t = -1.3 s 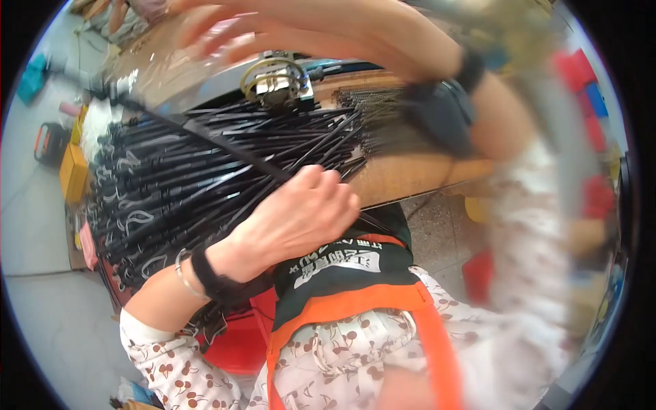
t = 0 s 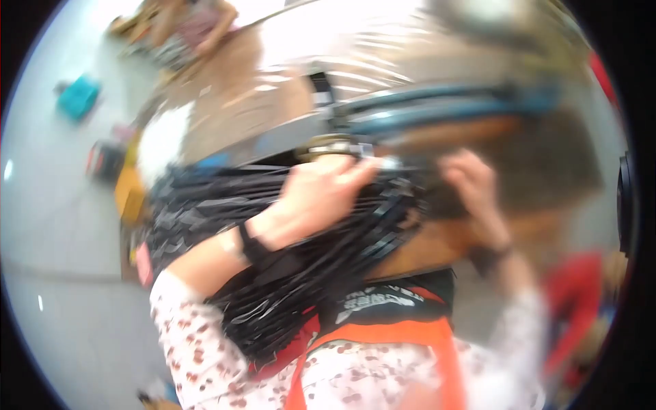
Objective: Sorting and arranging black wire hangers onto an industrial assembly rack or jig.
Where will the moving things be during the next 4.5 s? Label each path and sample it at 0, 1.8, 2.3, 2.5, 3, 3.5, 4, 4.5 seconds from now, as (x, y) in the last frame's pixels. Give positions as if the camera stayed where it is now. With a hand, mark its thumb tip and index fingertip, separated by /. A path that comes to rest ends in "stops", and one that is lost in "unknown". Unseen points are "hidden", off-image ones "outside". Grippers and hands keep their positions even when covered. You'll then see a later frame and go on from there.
black umbrella shaft: (297, 176) (277, 109) (207, 114) (179, 114) (164, 167) (222, 148) (260, 130) (262, 138)
long coil spring: hidden (490, 117) (390, 67) outside (269, 30) (395, 93) hidden hidden
left hand: (356, 180)/(373, 165) (318, 104)/(338, 90) (234, 99)/(238, 85) (188, 95)/(187, 80) (166, 150)/(165, 136) (226, 138)/(232, 127) (298, 114)/(291, 117) (302, 120)/(298, 124)
right hand: (451, 172)/(448, 167) (446, 127)/(449, 93) (438, 110)/(432, 96) (394, 95)/(393, 94) (296, 112)/(299, 109) (468, 82)/(467, 83) (492, 93)/(492, 90) (490, 90)/(491, 89)

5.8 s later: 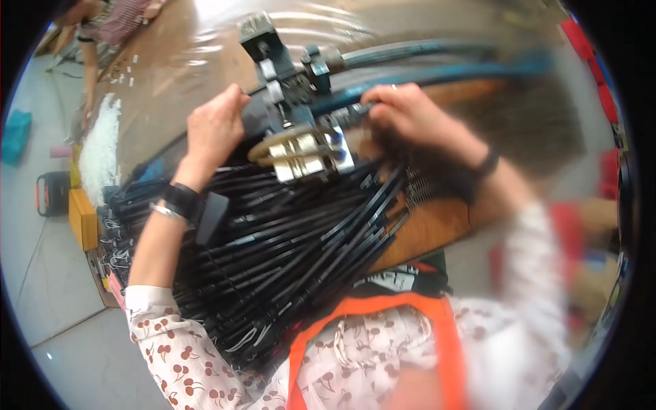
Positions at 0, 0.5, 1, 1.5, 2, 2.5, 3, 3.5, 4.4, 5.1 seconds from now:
black umbrella shaft: (210, 121) (155, 126) (177, 64) stops
black umbrella shaft with loose white cord: hidden hidden (292, 235) (281, 209) (300, 197) (350, 89) (367, 73) (364, 114) (232, 209) (232, 209)
long coil spring: hidden hidden hidden (487, 139) (500, 137) (553, 131) (554, 122) (547, 124) hidden hidden
left hand: (246, 99)/(238, 104) (174, 107)/(175, 95) (351, 219)/(354, 196) (331, 203)/(348, 173) (369, 184)/(389, 154) (413, 97)/(435, 85) (434, 82)/(445, 75) (436, 119)/(450, 108) (317, 230)/(322, 223) (327, 241)/(329, 234)
right hand: (379, 114)/(374, 103) (391, 189)/(383, 184) (378, 190)/(377, 171) (420, 145)/(419, 135) (429, 161)/(426, 139) (486, 111)/(504, 72) (514, 96)/(521, 79) (504, 124)/(511, 94) (436, 140)/(434, 138) (400, 174)/(396, 164)

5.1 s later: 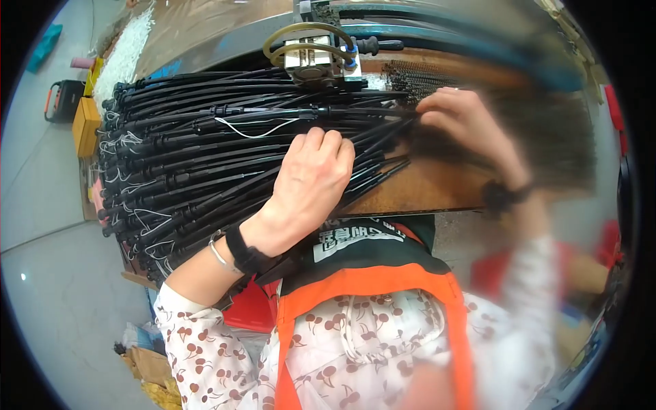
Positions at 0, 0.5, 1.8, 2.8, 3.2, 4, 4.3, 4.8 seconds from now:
black umbrella shaft: (287, 174) (299, 198) (349, 7) outside (261, 2) (94, 97) (107, 95) (202, 37)
long coil spring: (492, 118) hidden (525, 93) (501, 57) (475, 58) outside outside hidden
left hand: (336, 167)/(340, 159) (396, 149)/(391, 140) (376, 30)/(392, 21) outside (279, 5)/outside (108, 77)/(110, 58) (138, 64)/(141, 49) (269, 16)/(261, 18)
right hand: (428, 119)/(424, 110) (431, 111)/(430, 112) (479, 73)/(495, 47) (441, 45)/(444, 16) (397, 26)/outside (270, 14)/(277, 12) outside (489, 30)/(492, 31)

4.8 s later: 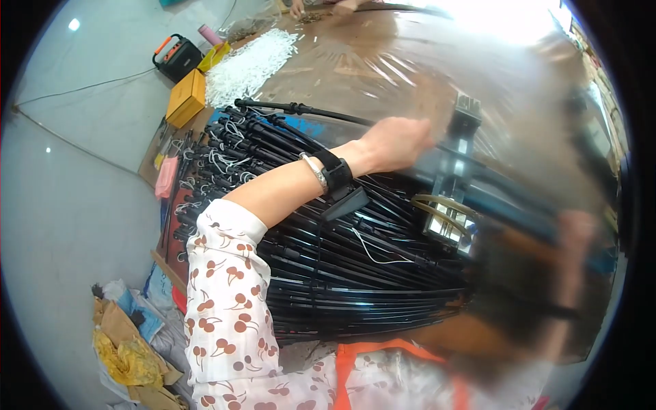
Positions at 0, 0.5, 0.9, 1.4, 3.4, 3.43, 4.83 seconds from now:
black umbrella shaft: (364, 122) (358, 129) (380, 134) (403, 142) hidden hidden hidden
black umbrella shaft: hidden hidden hidden hidden (376, 286) (380, 286) (533, 202)
long coil spring: hidden hidden hidden hidden (524, 308) (524, 311) (587, 294)
left hand: (428, 144)/(419, 139) (432, 151)/(422, 150) (421, 149)/(415, 147) (419, 148)/(411, 146) (407, 291)/(437, 275) (406, 293)/(439, 276) (538, 227)/(553, 227)
right hand: (567, 215)/(569, 215) (564, 217)/(565, 216) (530, 242)/(531, 231) (486, 237)/(491, 223) (488, 285)/(486, 279) (487, 288)/(486, 282) (556, 259)/(583, 235)

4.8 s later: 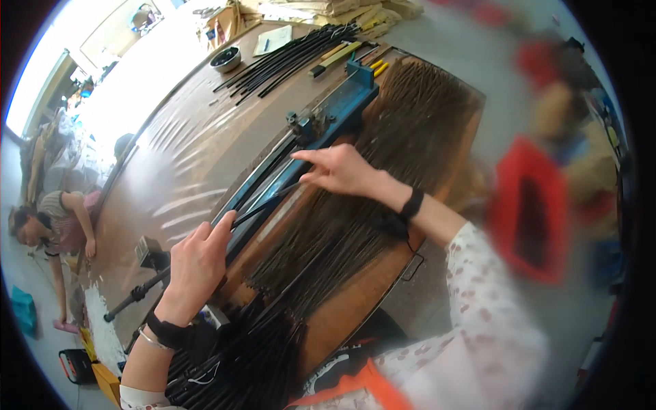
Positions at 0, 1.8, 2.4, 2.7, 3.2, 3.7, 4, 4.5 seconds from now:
black umbrella shaft: (195, 254) (103, 376) (134, 333) (144, 316) (144, 315) (149, 313) (157, 306) (136, 305)
long coil spring: (364, 143) (98, 241) (228, 198) hidden hidden hidden hidden hidden
left hand: (232, 239)/(238, 218) (107, 366)/(97, 354) (152, 307)/(151, 298) (171, 281)/(169, 285) (174, 283)/(174, 284) (172, 287)/(169, 290) (169, 292)/(168, 293) (150, 294)/(150, 290)
right hand: (294, 200)/(276, 156) (161, 285)/(161, 280) (270, 149)/(270, 150) (295, 139)/(297, 135) (292, 145)/(290, 142) (263, 257)/(250, 253) (244, 282)/(235, 275) (311, 261)/(316, 252)

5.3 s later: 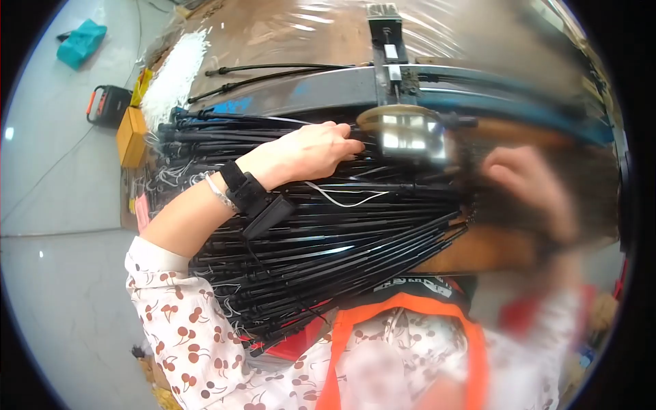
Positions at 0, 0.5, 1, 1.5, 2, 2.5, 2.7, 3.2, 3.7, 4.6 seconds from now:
black umbrella shaft: (297, 133) (369, 145) (406, 132) (427, 49) (381, 25) (293, 38) (206, 7) (161, 107) (262, 70) (289, 77)
long coil spring: hidden (546, 173) (570, 182) (549, 125) (546, 101) (484, 65) outside outside (488, 73) hidden
left hand: (342, 158)/(352, 151) (412, 161)/(429, 143) (433, 152)/(439, 138) (446, 70)/(467, 58) (398, 41)/(421, 30) (314, 32)/(331, 17) outside (176, 96)/(175, 82) (329, 65)/(330, 60) (370, 69)/(363, 67)
right hand: (491, 174)/(491, 171) (481, 168)/(480, 148) (503, 146)/(528, 117) (526, 122)/(536, 95) (533, 104)/(543, 82) (504, 93)/(508, 72) (477, 72)/(472, 65) (354, 62)/(355, 59) (553, 89)/(553, 86) (554, 103)/(552, 99)

